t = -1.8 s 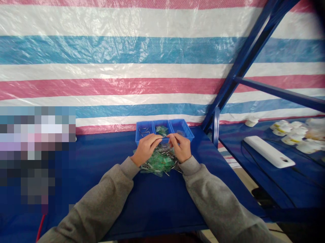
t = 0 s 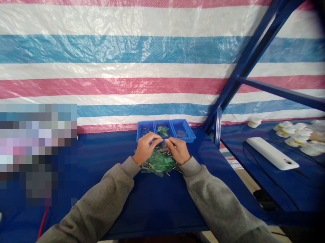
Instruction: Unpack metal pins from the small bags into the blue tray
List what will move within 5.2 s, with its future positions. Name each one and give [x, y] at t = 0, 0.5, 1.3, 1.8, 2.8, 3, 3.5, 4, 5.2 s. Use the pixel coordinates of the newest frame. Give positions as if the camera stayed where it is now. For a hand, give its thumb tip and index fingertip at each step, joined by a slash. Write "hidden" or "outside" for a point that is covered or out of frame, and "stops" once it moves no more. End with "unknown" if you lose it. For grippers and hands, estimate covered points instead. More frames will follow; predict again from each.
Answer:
left hand: [162, 140]/[162, 141] [161, 140]/[161, 143] [163, 143]/[166, 141] [159, 139]/[163, 136] [163, 142]/[163, 144] [162, 141]/[159, 149] [163, 141]/[164, 141] [163, 142]/[161, 144] [161, 139]/[158, 147]
right hand: [166, 141]/[167, 149] [171, 138]/[167, 140] [170, 139]/[166, 141] [170, 138]/[166, 141] [168, 139]/[168, 147] [167, 141]/[165, 142] [167, 140]/[168, 148] [171, 137]/[169, 146] [166, 141]/[165, 143]

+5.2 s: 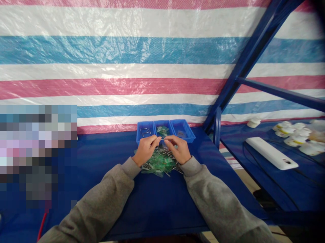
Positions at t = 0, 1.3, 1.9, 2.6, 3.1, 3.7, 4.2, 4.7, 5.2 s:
thin metal pin: [163, 138] [165, 139] [163, 140] [164, 139] [148, 131] hidden hidden hidden hidden
left hand: [161, 140]/[158, 148] [162, 141]/[163, 139] [162, 141]/[162, 138] [162, 141]/[162, 140] [147, 132]/[148, 127] [149, 147]/[153, 146] [152, 150]/[156, 150] [159, 148]/[161, 143] [156, 148]/[159, 146]
right hand: [167, 141]/[165, 143] [170, 138]/[168, 146] [165, 143]/[164, 144] [169, 139]/[166, 142] [169, 139]/[165, 140] [164, 149]/[164, 149] [163, 148]/[162, 148] [165, 143]/[166, 143] [164, 143]/[165, 145]

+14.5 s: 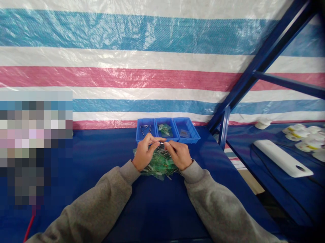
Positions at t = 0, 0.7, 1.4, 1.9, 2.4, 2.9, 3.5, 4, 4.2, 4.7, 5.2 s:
thin metal pin: [162, 143] [163, 140] [166, 140] [156, 134] hidden hidden hidden hidden hidden hidden hidden
thin metal pin: hidden hidden hidden hidden hidden [160, 149] [163, 142] [162, 143] [160, 145] [161, 144] [163, 142]
left hand: [160, 142]/[157, 144] [157, 140]/[162, 134] [159, 143]/[164, 142] [155, 137]/[158, 136] [157, 140]/[160, 139] [157, 140]/[160, 139] [159, 142]/[161, 141] [159, 147]/[161, 144] [158, 148]/[159, 147] [160, 145]/[159, 145] [159, 148]/[159, 145]
right hand: [166, 144]/[167, 152] [170, 142]/[168, 150] [170, 142]/[168, 149] [165, 145]/[165, 147] [163, 152]/[160, 149] [162, 152]/[162, 150] [166, 145]/[164, 146] [166, 143]/[164, 141] [164, 144]/[162, 143] [164, 145]/[161, 144] [170, 141]/[166, 141]

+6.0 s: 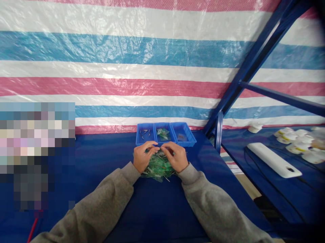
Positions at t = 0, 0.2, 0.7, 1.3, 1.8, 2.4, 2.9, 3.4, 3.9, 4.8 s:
thin metal pin: [159, 147] [160, 145] [152, 138] [149, 134] hidden hidden hidden hidden hidden hidden
thin metal pin: hidden hidden hidden hidden [163, 156] [161, 147] stops
left hand: [159, 148]/[158, 146] [158, 146]/[158, 145] [148, 140]/[150, 141] [147, 137]/[151, 136] [152, 143]/[156, 145] [159, 149]/[160, 148] [158, 149]/[158, 149] [156, 147]/[151, 157] [156, 147]/[159, 146] [157, 147]/[158, 147]
right hand: [163, 148]/[162, 150] [165, 146]/[163, 149] [164, 146]/[166, 155] [161, 154]/[162, 155] [163, 158]/[165, 159] [164, 147]/[163, 149] [164, 146]/[165, 150] [162, 149]/[162, 150] [163, 147]/[166, 155] [165, 146]/[167, 153]

